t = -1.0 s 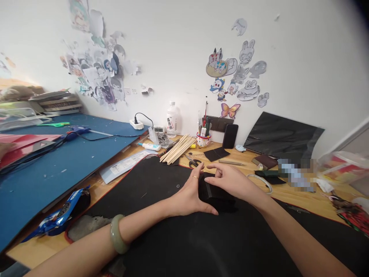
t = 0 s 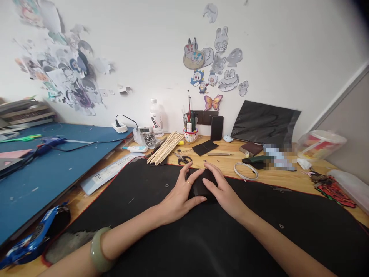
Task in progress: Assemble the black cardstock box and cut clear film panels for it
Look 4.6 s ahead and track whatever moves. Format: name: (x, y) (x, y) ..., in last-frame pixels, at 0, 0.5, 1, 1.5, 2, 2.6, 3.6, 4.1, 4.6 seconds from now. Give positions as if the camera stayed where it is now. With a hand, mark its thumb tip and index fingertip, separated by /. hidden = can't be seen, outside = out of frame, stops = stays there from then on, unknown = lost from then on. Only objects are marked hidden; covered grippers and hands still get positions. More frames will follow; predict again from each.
black cardstock box with cut-out shapes: (203, 185) (202, 181) (201, 184) (200, 185) (230, 164) (272, 168) (213, 178) (221, 182) (217, 186)
left hand: (204, 198)/(203, 169) (200, 189)/(198, 167) (191, 176)/(199, 166) (192, 175)/(197, 165) (179, 167)/(179, 155) (180, 170)/(181, 159) (215, 195)/(207, 157) (213, 194)/(203, 156) (209, 198)/(212, 170)
right hand: (205, 177)/(203, 164) (210, 194)/(207, 163) (211, 182)/(206, 164) (210, 181)/(204, 167) (250, 155)/(229, 154) (251, 162)/(246, 159) (224, 183)/(219, 165) (262, 162)/(258, 152) (232, 175)/(228, 164)

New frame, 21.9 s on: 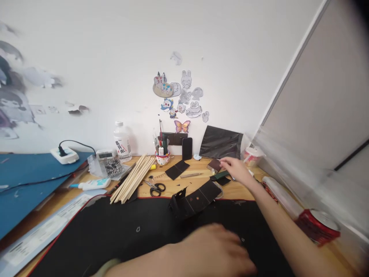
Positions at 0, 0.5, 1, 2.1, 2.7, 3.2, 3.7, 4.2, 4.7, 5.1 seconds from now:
black cardstock box with cut-out shapes: (193, 201) (193, 202) (183, 180) (195, 184) (201, 176) (199, 172) (196, 170) (196, 175) (191, 173) (188, 174)
left hand: (231, 260)/(243, 244) (181, 192)/(182, 189) (176, 178)/(174, 175) (179, 182)/(183, 175) (188, 200)/(176, 166) (183, 189)/(174, 166) (182, 188)/(174, 164) (181, 188)/(175, 163) (190, 190)/(178, 164) (187, 194)/(172, 157)
right hand: (222, 163)/(219, 163) (218, 180)/(214, 183) (220, 176)/(213, 177) (202, 167)/(194, 165) (212, 166)/(207, 162) (244, 156)/(227, 149) (213, 160)/(207, 155) (208, 172)/(194, 175) (200, 188)/(203, 156) (195, 187)/(200, 157)

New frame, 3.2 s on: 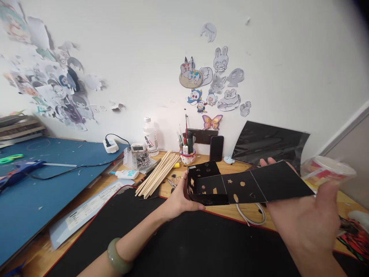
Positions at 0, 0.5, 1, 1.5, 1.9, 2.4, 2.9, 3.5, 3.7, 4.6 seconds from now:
black cardstock box with cut-out shapes: (231, 185) (226, 181) (225, 188) (218, 185) (217, 186) (204, 196) (218, 219) (211, 231) (206, 233) (207, 218)
left hand: (205, 206)/(197, 172) (205, 204)/(197, 170) (204, 203)/(197, 171) (214, 214)/(201, 172) (210, 222)/(194, 161) (218, 238)/(213, 183) (192, 175)/(202, 170) (205, 193)/(199, 194) (196, 196)/(195, 197) (191, 195)/(192, 196)
right hand: (329, 180)/(285, 161) (256, 177)/(246, 165) (246, 193)/(223, 189) (231, 219)/(240, 167) (223, 212)/(235, 169) (213, 224)/(217, 178) (244, 214)/(213, 190) (244, 213)/(207, 201) (239, 210)/(205, 202) (222, 205)/(225, 197)

